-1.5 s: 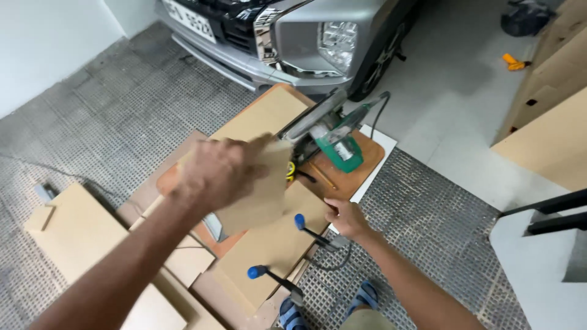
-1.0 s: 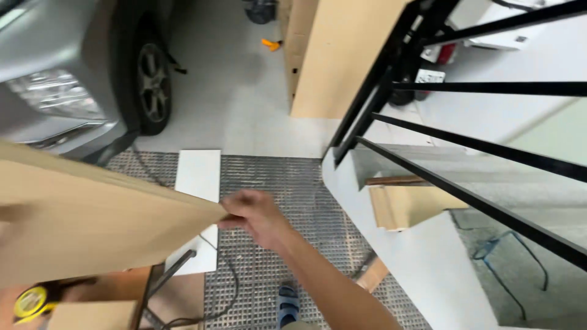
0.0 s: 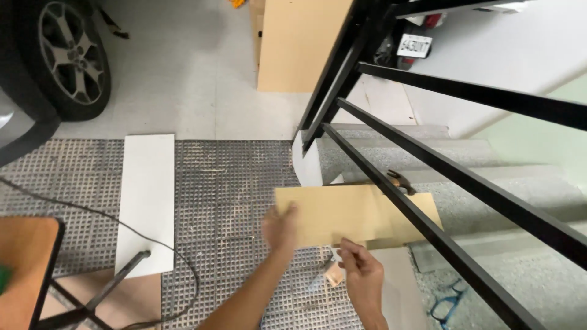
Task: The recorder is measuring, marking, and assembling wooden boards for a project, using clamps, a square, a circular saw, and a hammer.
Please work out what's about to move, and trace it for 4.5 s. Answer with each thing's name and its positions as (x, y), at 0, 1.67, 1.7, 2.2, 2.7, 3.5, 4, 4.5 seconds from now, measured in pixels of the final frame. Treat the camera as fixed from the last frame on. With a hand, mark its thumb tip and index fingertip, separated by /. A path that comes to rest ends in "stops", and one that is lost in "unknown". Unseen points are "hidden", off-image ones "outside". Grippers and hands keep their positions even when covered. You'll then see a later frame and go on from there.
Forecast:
left hand: (298, 206)/(286, 209) outside outside outside outside outside outside outside
right hand: (344, 252)/(342, 244) outside/(160, 329) outside outside outside outside outside outside

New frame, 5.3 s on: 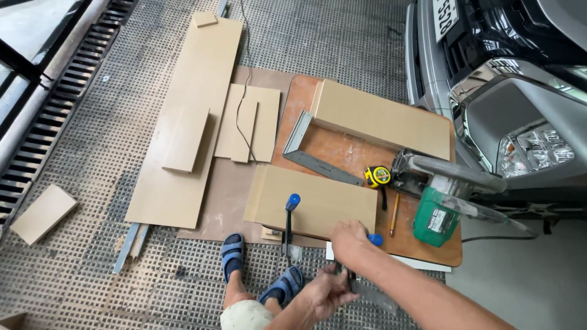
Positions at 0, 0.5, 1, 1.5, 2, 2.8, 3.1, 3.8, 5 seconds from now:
blue-handled bar clamp: (353, 275) (408, 279) (335, 145) (338, 165) (339, 167) (344, 169) stops
blue-handled bar clamp: (289, 229) (289, 229) (289, 229) (289, 229) (289, 229) (289, 229) (289, 229) (298, 237) (297, 239)
yellow tape measure: (379, 176) (379, 176) (379, 176) hidden hidden (410, 213) (408, 220) (405, 236) (405, 236)
left hand: (344, 275)/(339, 268) (388, 276)/(368, 256) (325, 122)/(320, 140) (308, 159)/(304, 164) (290, 150)/(288, 143) (265, 230)/(266, 211) (265, 240)/(265, 236) (294, 241)/(299, 242) (291, 244)/(296, 242)
right hand: (339, 246)/(338, 243) (420, 245)/(422, 242) (350, 115)/(349, 113) (337, 131)/(338, 133) (357, 143)/(352, 129) (405, 217)/(420, 200) (382, 213)/(387, 192) (297, 207)/(299, 207) (296, 209)/(298, 207)

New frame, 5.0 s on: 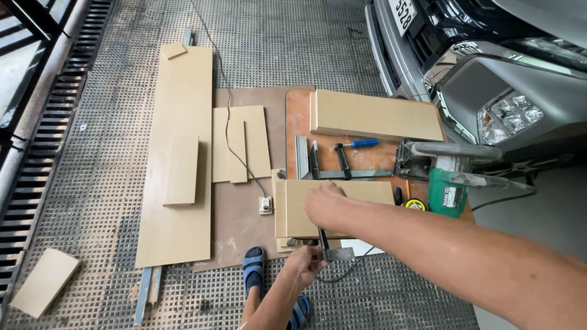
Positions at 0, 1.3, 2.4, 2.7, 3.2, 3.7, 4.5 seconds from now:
short tan template board: (339, 206) (355, 223) outside outside outside outside hidden
blue-handled bar clamp: (325, 242) (343, 152) hidden hidden hidden hidden hidden
left hand: (317, 248)/(321, 245) (350, 161)/(339, 168) unknown
right hand: (322, 214)/(323, 211) (422, 246)/(439, 240) outside outside outside outside outside

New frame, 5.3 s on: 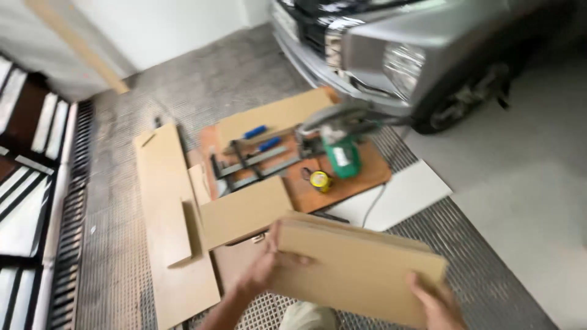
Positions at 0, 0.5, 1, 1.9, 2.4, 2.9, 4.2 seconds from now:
stack of short wooden boards: (358, 268) (89, 248) (96, 237) (116, 236) (145, 229) outside outside
left hand: (300, 263)/(289, 222) (126, 281)/(84, 250) (129, 268)/(105, 246) (135, 269)/(104, 252) unknown
right hand: (410, 292)/(405, 273) (216, 231)/(220, 187) (221, 223)/(221, 199) (226, 224)/(227, 190) (266, 240)/(274, 214) outside outside

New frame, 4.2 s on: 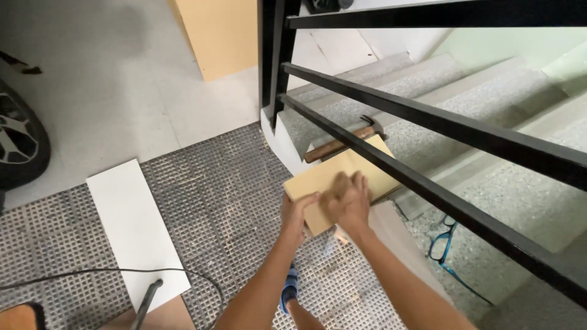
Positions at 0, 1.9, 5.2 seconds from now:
short tan template board: (341, 182) outside hidden
left hand: (316, 196)/(302, 185) outside outside
right hand: (331, 195)/(345, 173) outside unknown

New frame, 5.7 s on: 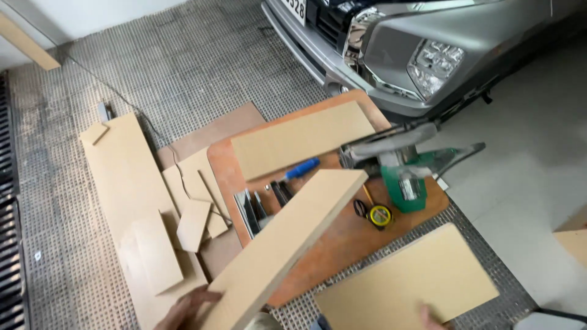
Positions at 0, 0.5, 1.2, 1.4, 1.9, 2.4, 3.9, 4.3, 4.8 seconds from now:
short tan template board: hidden hidden (332, 224) (305, 250) (354, 282) (380, 290) (316, 258) (311, 254) (282, 283)
long tan wooden board: (280, 248) (271, 288) (269, 292) (283, 291) (271, 279) (289, 264) (254, 283) (254, 285) (278, 282)
left hand: (206, 312)/(214, 296) outside/(234, 304) (210, 325)/(207, 303) outside/(203, 311) outside/(195, 323) (313, 287)/(297, 226) (244, 305)/(248, 303) outside/(239, 328) outside/(203, 325)

